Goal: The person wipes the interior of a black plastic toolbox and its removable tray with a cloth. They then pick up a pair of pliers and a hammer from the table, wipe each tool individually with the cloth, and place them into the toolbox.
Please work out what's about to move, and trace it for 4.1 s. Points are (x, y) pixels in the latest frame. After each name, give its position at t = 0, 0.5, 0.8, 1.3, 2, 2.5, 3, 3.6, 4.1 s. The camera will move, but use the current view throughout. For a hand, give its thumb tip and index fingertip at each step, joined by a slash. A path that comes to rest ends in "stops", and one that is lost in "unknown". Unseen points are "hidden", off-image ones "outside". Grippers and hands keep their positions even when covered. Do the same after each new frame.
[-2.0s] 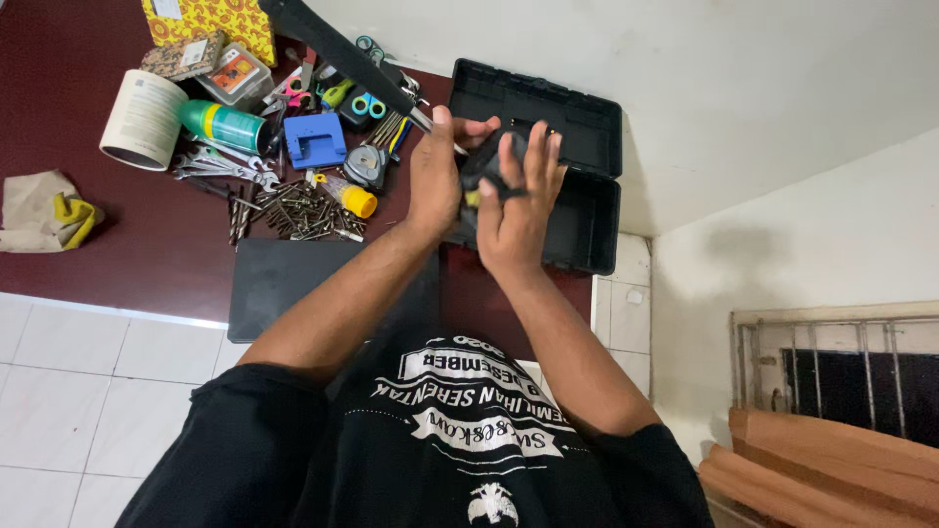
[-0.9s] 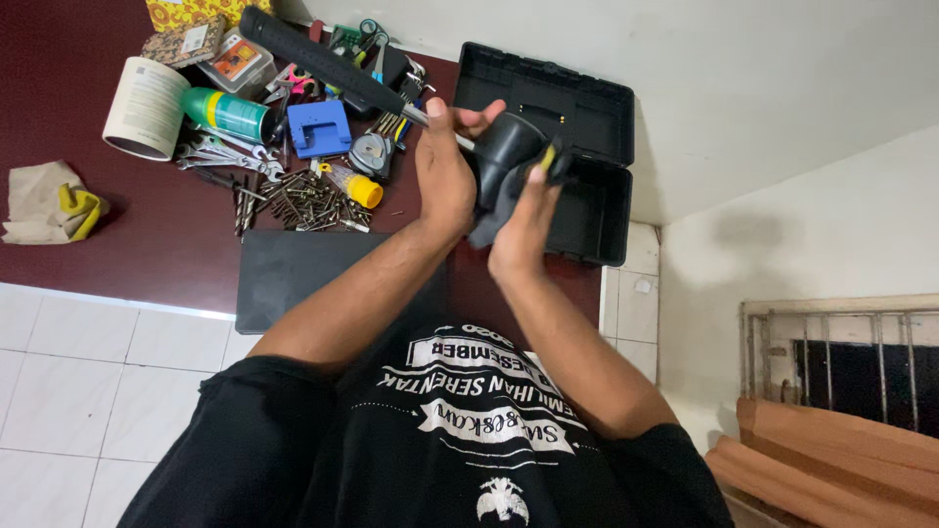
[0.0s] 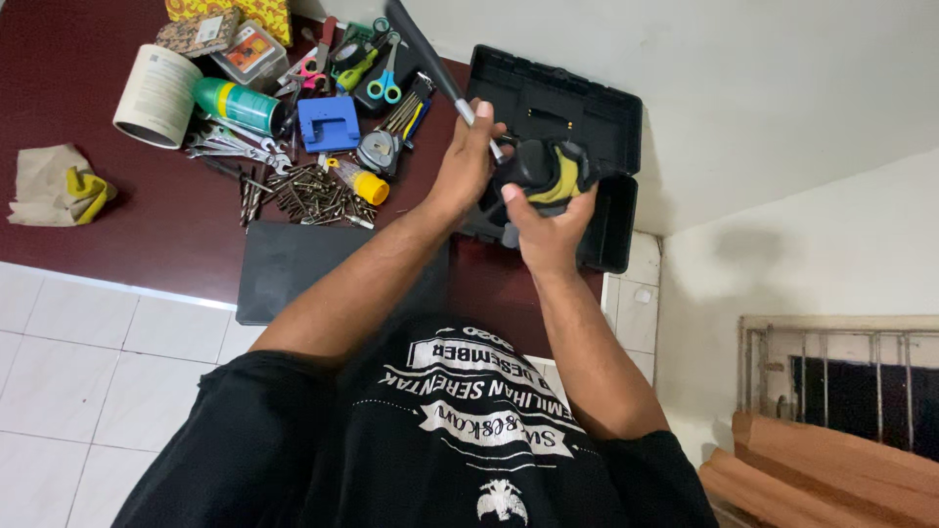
black rubber mallet: (469, 117) (452, 140) (481, 143) (458, 146) (481, 190) (452, 144) (484, 192) (448, 149) (446, 154)
grey and yellow cloth: (555, 179) (474, 248) (503, 195) (493, 214) (499, 228) (474, 186) (503, 235) (501, 215) (516, 232)
left hand: (476, 103)/(489, 102) (392, 15)/(431, 31) (466, 47)/(502, 67) (418, 24)/(469, 34) (521, 83)/(495, 115) (457, 36)/(454, 73) (514, 128)/(487, 136) (431, 56)/(415, 93) (403, 61)/(389, 92)
right hand: (509, 190)/(553, 152) (448, 258)/(467, 216) (502, 164)/(512, 146) (474, 231)/(496, 178) (474, 206)/(476, 179) (459, 214)/(499, 164) (473, 226)/(466, 203) (489, 212)/(512, 179) (548, 217)/(524, 203)

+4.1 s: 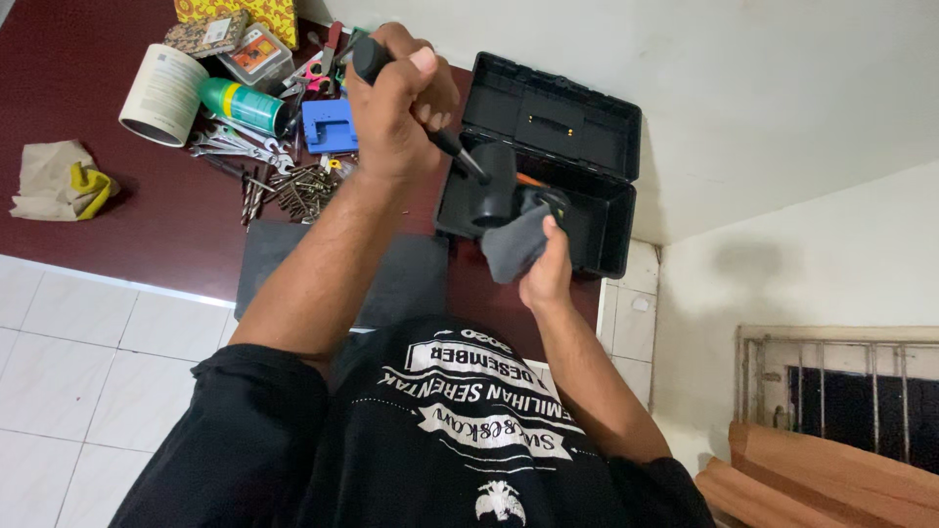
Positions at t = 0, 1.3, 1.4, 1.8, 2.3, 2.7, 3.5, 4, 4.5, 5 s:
black rubber mallet: (458, 154) (506, 219) (506, 215) (466, 191) (498, 208) (448, 204) (471, 188) (488, 168) stops
grey and yellow cloth: (521, 235) (573, 193) (564, 189) (514, 178) (554, 182) (507, 165) (534, 189) (506, 169) (529, 174) (535, 160)
left hand: (420, 61)/(404, 92) (513, 235)/(511, 205) (515, 234)/(504, 201) (494, 201)/(484, 168) (527, 248)/(508, 185) (506, 224)/(485, 178) (508, 219)/(484, 175) (489, 157)/(501, 174) (459, 132)/(483, 170) (474, 153)/(493, 178)
right hand: (553, 220)/(529, 206) (571, 144)/(590, 125) (589, 133)/(590, 137) (501, 199)/(547, 149) (545, 140)/(539, 148) (501, 164)/(507, 129) (536, 194)/(552, 155) (516, 181)/(531, 139) (546, 190)/(582, 148) (554, 117)/(538, 101)

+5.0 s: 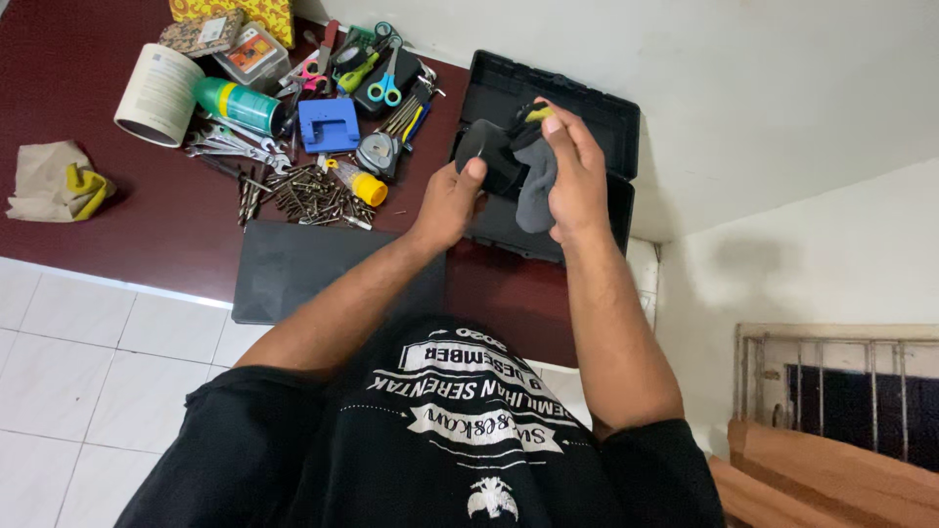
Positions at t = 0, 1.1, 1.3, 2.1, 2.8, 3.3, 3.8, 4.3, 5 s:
black rubber mallet: (484, 169) (478, 217) (484, 216) (493, 225) (497, 216) (500, 213) (492, 205) (478, 189) (479, 179)
grey and yellow cloth: (534, 164) (541, 186) (538, 179) (539, 205) (501, 260) (495, 259) (493, 217) (522, 221) (511, 205)
left hand: (473, 158)/(492, 182) (490, 164)/(483, 148) (487, 157)/(482, 157) (471, 158)/(484, 165) (464, 155)/(483, 156) (501, 215)/(493, 150) (489, 187)/(452, 168) (467, 173)/(431, 142) (471, 168)/(429, 121)
right hand: (552, 122)/(536, 106) (560, 144)/(547, 132) (557, 146)/(550, 128) (569, 155)/(541, 152) (492, 233)/(479, 222) (480, 236)/(475, 209) (492, 227)/(502, 185) (525, 240)/(539, 200) (507, 221)/(523, 178)

